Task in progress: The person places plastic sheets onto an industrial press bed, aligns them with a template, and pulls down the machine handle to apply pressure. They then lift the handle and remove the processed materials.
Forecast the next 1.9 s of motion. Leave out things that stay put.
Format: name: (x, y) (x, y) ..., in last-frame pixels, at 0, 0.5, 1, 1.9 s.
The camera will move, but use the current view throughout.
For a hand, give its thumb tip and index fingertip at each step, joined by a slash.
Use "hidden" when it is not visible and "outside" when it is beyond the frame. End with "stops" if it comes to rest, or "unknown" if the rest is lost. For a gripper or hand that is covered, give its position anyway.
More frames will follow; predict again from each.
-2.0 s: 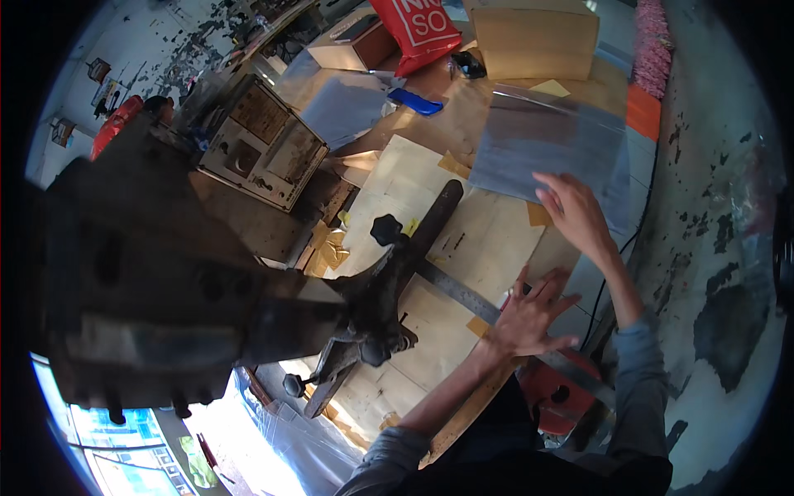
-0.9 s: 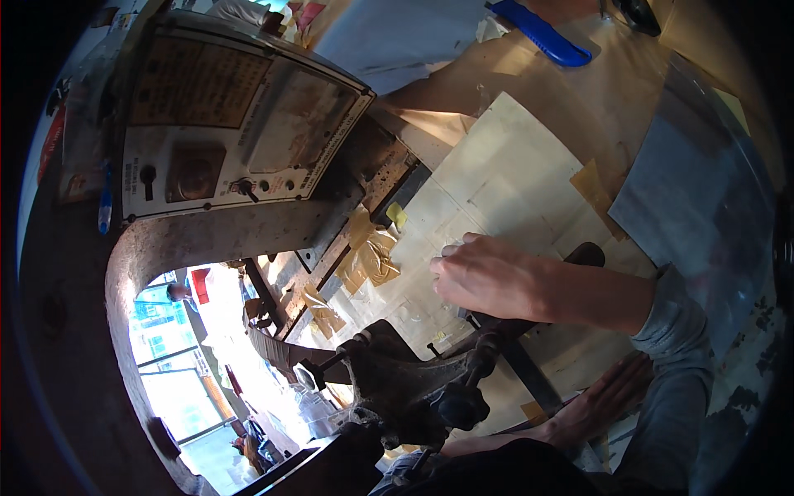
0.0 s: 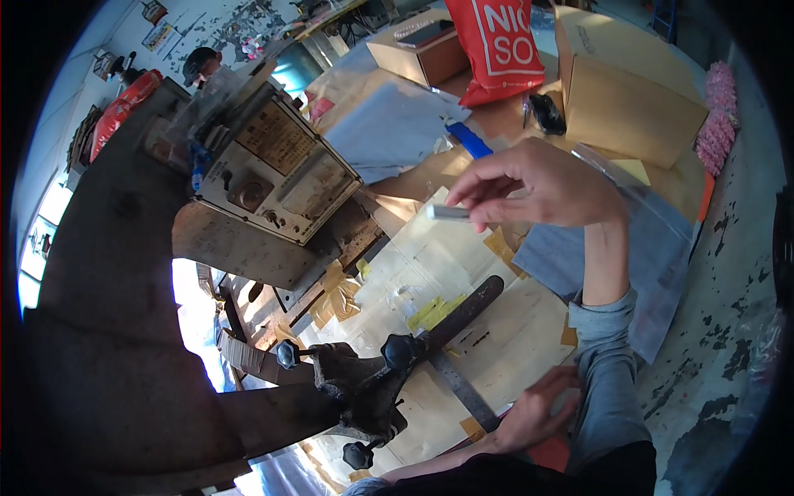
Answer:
long flat metal blade: (488, 419) (488, 441) hidden hidden
small white rectangular block: (449, 213) (529, 231) (511, 245) (492, 235)
left hand: (572, 406)/(579, 390) (525, 247)/(510, 213) (514, 254)/(494, 234) (493, 242)/(474, 227)
right hand: (475, 223)/(463, 214) (553, 242)/(546, 211) (540, 262)/(543, 236) (534, 201)/(545, 187)

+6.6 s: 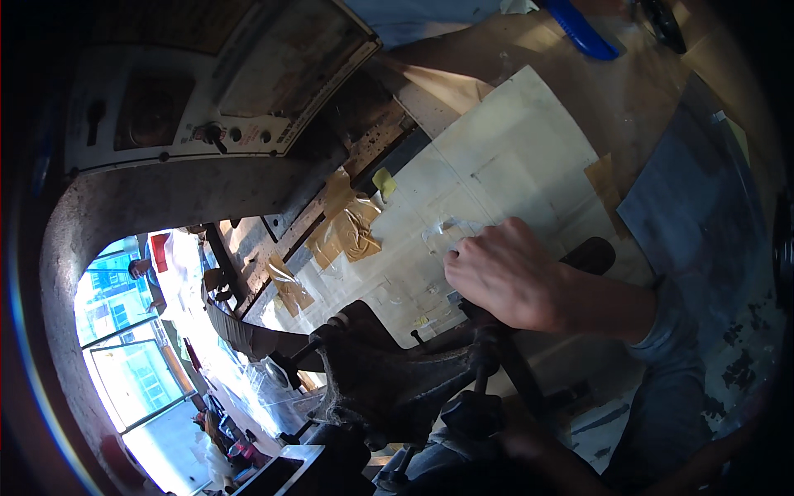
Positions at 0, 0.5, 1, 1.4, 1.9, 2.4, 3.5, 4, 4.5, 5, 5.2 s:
long flat metal blade: (531, 394) (531, 394) (531, 394) (546, 399) (558, 379) (571, 385) (460, 430) (450, 424) (446, 424) (443, 431) (441, 428)
right hand: (473, 278)/(475, 271) (467, 268)/(470, 263) (598, 309)/(613, 308) (539, 422)/(566, 408) (553, 403)/(565, 392) (566, 409)/(582, 389) (480, 462)/(485, 451) (470, 468)/(483, 449) (467, 460)/(472, 448) (457, 459)/(459, 448) (456, 456)/(457, 444)

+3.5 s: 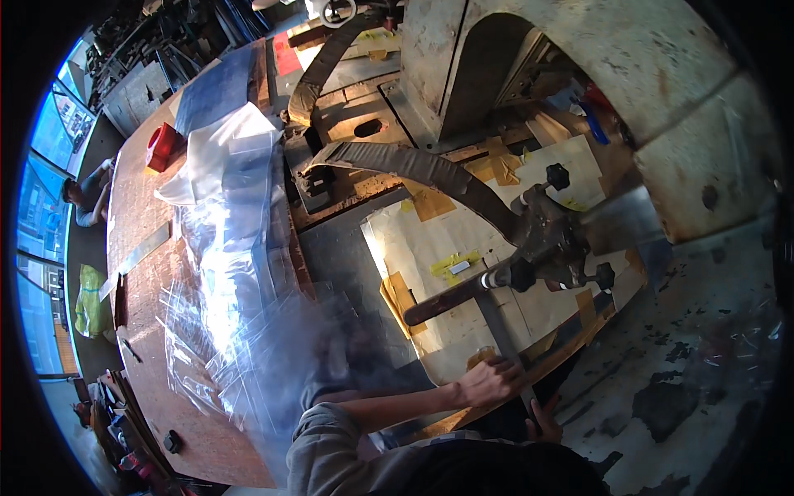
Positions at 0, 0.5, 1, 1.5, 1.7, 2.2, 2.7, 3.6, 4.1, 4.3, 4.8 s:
long flat metal blade: (519, 372) (510, 367) (508, 367) (509, 372) (506, 369) (504, 378) (501, 378) (522, 397) (398, 338) (296, 301) (183, 282)
left hand: (515, 390)/(519, 380) (523, 388)/(519, 381) (523, 388)/(518, 382) (512, 388)/(506, 382) (514, 380)/(504, 378) (507, 376)/(496, 377) (504, 370)/(491, 372) (498, 375)/(486, 368) (494, 438)/(500, 412) (480, 416)/(470, 398) (209, 316)/(212, 307)
right hand: (525, 422)/(533, 401) (519, 429)/(528, 402) (515, 420)/(520, 401) (514, 414)/(520, 392) (511, 411)/(517, 389) (504, 409)/(512, 386) (503, 406)/(512, 384) (542, 453)/(549, 433) (500, 434)/(499, 406) (376, 413)/(366, 369) (431, 393)/(425, 378)

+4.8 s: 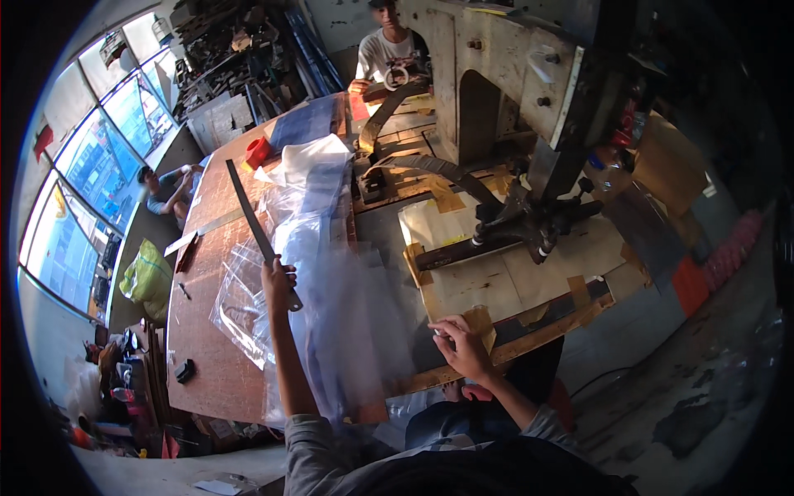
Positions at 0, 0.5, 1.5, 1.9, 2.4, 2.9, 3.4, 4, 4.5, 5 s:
clear plastic sheet: (645, 229) (645, 229) (645, 229) (645, 229) (645, 229) (645, 229) (649, 232) (648, 233) (648, 236) (714, 268)
left hand: (275, 257)/(278, 256) (269, 268)/(272, 278) (436, 330)/(418, 309) (469, 335)/(457, 321) (460, 340)/(452, 334) (480, 392)/(467, 392) (468, 376)/(469, 372) (472, 338)/(470, 331) (481, 331)/(475, 323) (503, 332)/(500, 323)
right hand: (433, 342)/(430, 327) (482, 336)/(477, 330) (601, 291)/(601, 289) (600, 303)/(598, 304) (612, 213)/(604, 199) (612, 212)/(605, 197) (614, 214)/(607, 203) (618, 211)/(616, 208) (686, 228)/(687, 222) (738, 268)/(741, 262)

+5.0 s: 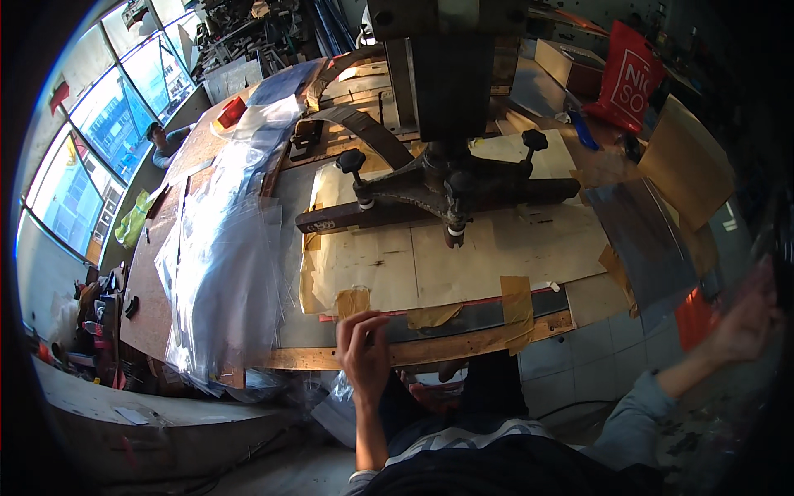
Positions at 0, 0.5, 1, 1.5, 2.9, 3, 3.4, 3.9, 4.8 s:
clear plastic sheet: (732, 304) (467, 362) (451, 367) (455, 386) (441, 361) (442, 358) (446, 347) (435, 341) (454, 327)
left hand: (386, 328)/(383, 316) (437, 369)/(411, 341) (385, 347)/(355, 318) (380, 373)/(371, 352) (367, 308)/(358, 289) (364, 307)/(356, 287) (366, 305)/(356, 285) (371, 311)/(360, 290) (400, 353)/(399, 331)

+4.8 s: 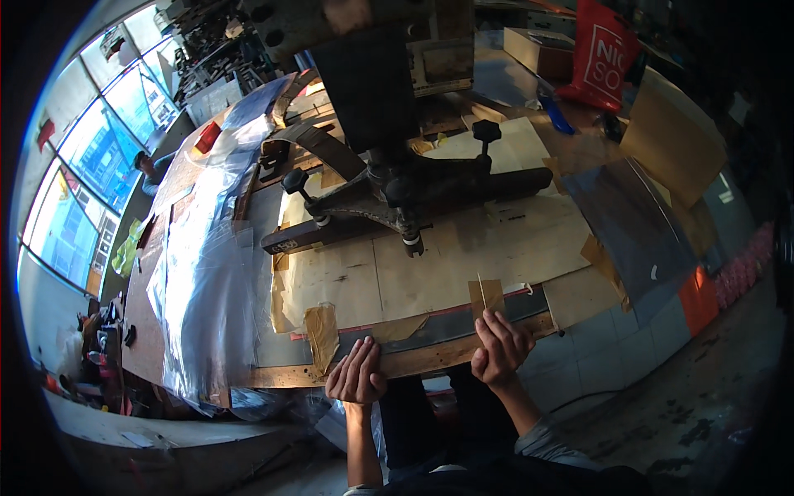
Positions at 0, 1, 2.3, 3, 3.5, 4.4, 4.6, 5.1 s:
clear plastic sheet: (422, 341) (423, 350) (423, 349) (421, 347) (420, 347) (417, 350) (419, 351) (412, 359)
right hand: (478, 348)/(478, 322) (490, 356)/(489, 323) (487, 356)/(487, 326) (486, 357)/(486, 327) (484, 356)/(484, 325) (462, 373)/(473, 336) (476, 363)/(473, 344) (502, 351)/(495, 341)

